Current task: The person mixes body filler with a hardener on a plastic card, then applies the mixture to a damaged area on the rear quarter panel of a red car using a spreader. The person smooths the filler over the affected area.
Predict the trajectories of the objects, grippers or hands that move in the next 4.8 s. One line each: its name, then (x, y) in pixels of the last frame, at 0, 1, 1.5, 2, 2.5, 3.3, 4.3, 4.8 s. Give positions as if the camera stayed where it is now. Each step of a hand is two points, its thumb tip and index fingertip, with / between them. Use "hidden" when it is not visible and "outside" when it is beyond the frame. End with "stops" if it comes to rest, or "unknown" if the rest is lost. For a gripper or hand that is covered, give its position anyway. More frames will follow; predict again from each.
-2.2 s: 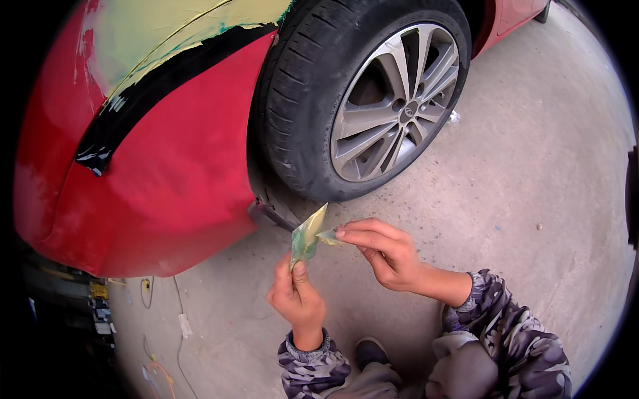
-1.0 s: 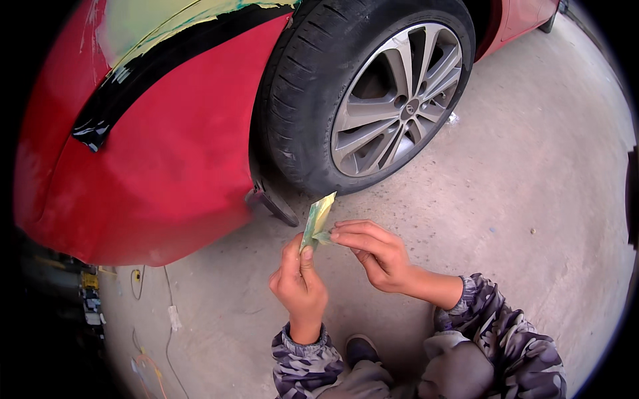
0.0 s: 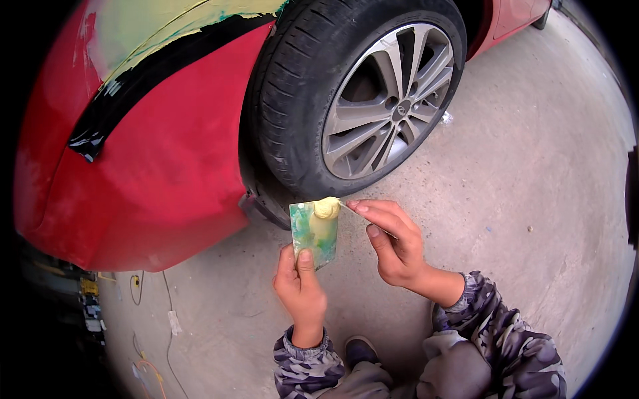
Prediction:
green-stained mixing card with a blob of yellow filler: (315, 232) (319, 220) (309, 216) hidden hidden (323, 227) (330, 247) (308, 232)
thin stained filler spreader: (365, 217) (326, 234) hidden hidden hidden (333, 234) (368, 229) (323, 238)
left hand: (308, 252)/(311, 244) (309, 248)/(306, 234) (297, 247)/(296, 239) (318, 235)/(313, 214) (299, 250)/(291, 228) (315, 251)/(317, 247) (311, 250)/(322, 246) (302, 252)/(303, 245)
right hand: (372, 228)/(357, 209) (352, 249)/(337, 234) (348, 256)/(337, 238) (393, 231)/(371, 211) (377, 221)/(351, 203) (358, 249)/(342, 235) (369, 238)/(353, 225) (356, 252)/(339, 236)

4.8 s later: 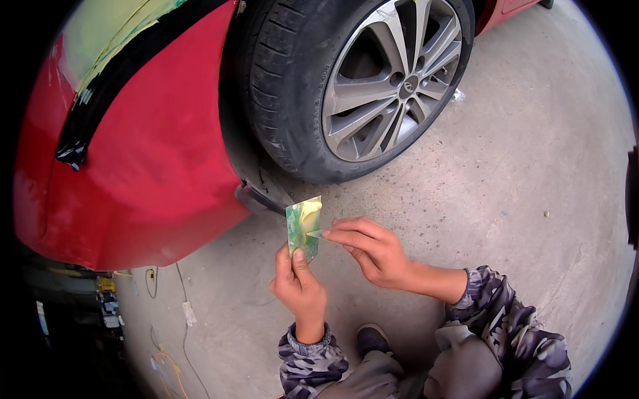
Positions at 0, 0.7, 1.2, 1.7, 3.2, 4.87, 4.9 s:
green-stained mixing card with a blob of yellow filler: (303, 227) (309, 234) (321, 252) (305, 231) (304, 242) (316, 251) (318, 250)
thin stained filler spreader: (318, 233) (320, 218) (361, 227) (322, 232) (365, 205) (353, 236) (356, 234)
left hand: (296, 249)/(298, 241) (303, 256)/(300, 244) (304, 262)/(308, 246) (302, 252)/(305, 246) (290, 256)/(300, 245) (296, 261)/(305, 246) (298, 262)/(305, 243)
right hand: (354, 246)/(334, 231) (353, 238)/(334, 222) (373, 225)/(348, 208) (344, 249)/(326, 238) (371, 221)/(355, 201) (359, 244)/(337, 231) (359, 242)/(338, 229)

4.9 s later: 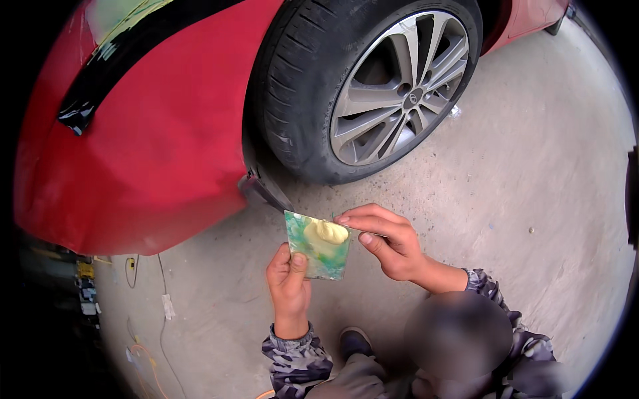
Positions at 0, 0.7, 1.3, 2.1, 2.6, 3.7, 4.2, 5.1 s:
green-stained mixing card with a blob of yellow filler: (318, 245) (371, 292) (247, 308) (228, 312) (204, 299) (206, 320) (197, 325) (205, 326)
thin stained filler spreader: (361, 230) (385, 241) (437, 28) outside outside outside outside outside
left hand: (298, 256)/(305, 238) (350, 296)/(365, 281) (226, 313)/(236, 287) (233, 337)/(233, 311) (224, 334)/(225, 309) (220, 346)/(222, 325) (218, 353)/(221, 333) (220, 353)/(224, 333)
right hand: (363, 238)/(344, 224) (374, 189)/(338, 222) (450, 34)/(432, 14) outside outside outside outside outside

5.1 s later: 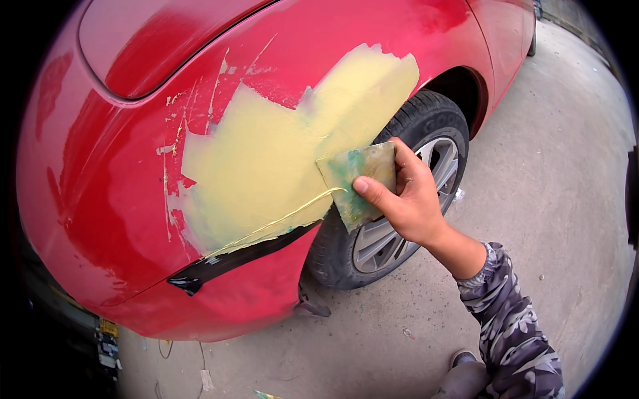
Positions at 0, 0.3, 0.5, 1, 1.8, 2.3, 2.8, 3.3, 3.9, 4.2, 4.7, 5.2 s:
green-stained mixing card with a blob of yellow filler: (268, 396) (266, 397) outside hidden hidden outside hidden hidden outside outside outside outside
thin stained filler spreader: (358, 184) (337, 201) (336, 210) (360, 178) (343, 199) (330, 213) (317, 279) (331, 215) (298, 241) (291, 256) (436, 372) (353, 224)
right hand: (360, 181)/(367, 163) (337, 205)/(352, 184) (336, 213)/(350, 194) (359, 173)/(370, 158) (338, 199)/(358, 180) (322, 213)/(344, 194) (317, 279)/(338, 256) (326, 212)/(349, 185) (295, 239)/(314, 213) (288, 265)/(302, 244) (440, 370)/(432, 371) (374, 215)/(357, 188)

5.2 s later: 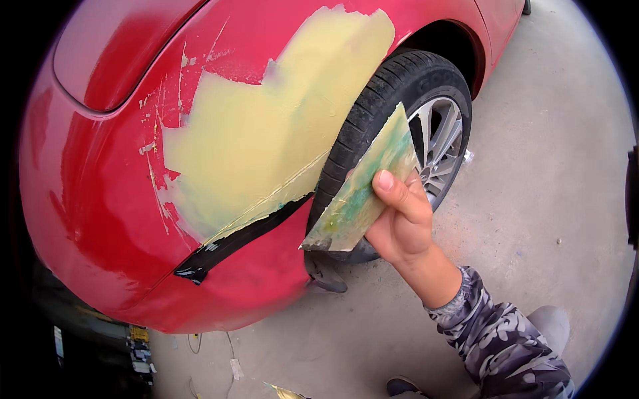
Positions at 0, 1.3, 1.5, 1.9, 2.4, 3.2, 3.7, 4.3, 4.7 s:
green-stained mixing card with a blob of yellow filler: (289, 394) outside outside outside outside outside outside outside outside
thin stained filler spreader: (365, 185) (343, 208) (342, 213) (354, 210) (355, 202) (352, 200) (352, 205) (354, 193) (365, 187)
left hand: outside/(291, 390) outside outside outside outside outside outside outside outside
right hand: (386, 172)/(365, 146) (356, 199)/(348, 186) (351, 207)/(346, 188) (362, 202)/(354, 189) (358, 195)/(352, 184) (358, 189)/(351, 179) (370, 187)/(356, 172) (359, 183)/(349, 173) (360, 184)/(352, 180)

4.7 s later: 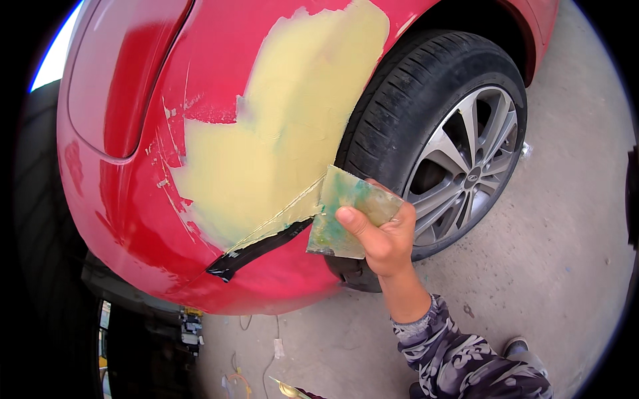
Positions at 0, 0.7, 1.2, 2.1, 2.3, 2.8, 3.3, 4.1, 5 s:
green-stained mixing card with a blob of yellow filler: (294, 391) (295, 395) (296, 395) (297, 398) (297, 398) outside outside stops
thin stained filler spreader: (351, 211) (341, 217) (344, 208) (333, 211) (334, 213) (400, 242) (421, 219) (403, 228) (382, 244)
left hand: (302, 398)/(299, 388) outside/(302, 393) outside/(300, 391) outside/(296, 394) outside/(293, 393) outside/(291, 396) outside/(290, 397) stops
right hand: (342, 210)/(342, 204) (338, 207)/(339, 205) (331, 205)/(337, 205) (316, 210)/(328, 208) (313, 224)/(329, 222) (399, 238)/(397, 213) (440, 201)/(429, 185) (418, 192)/(392, 200) (379, 230)/(370, 221)

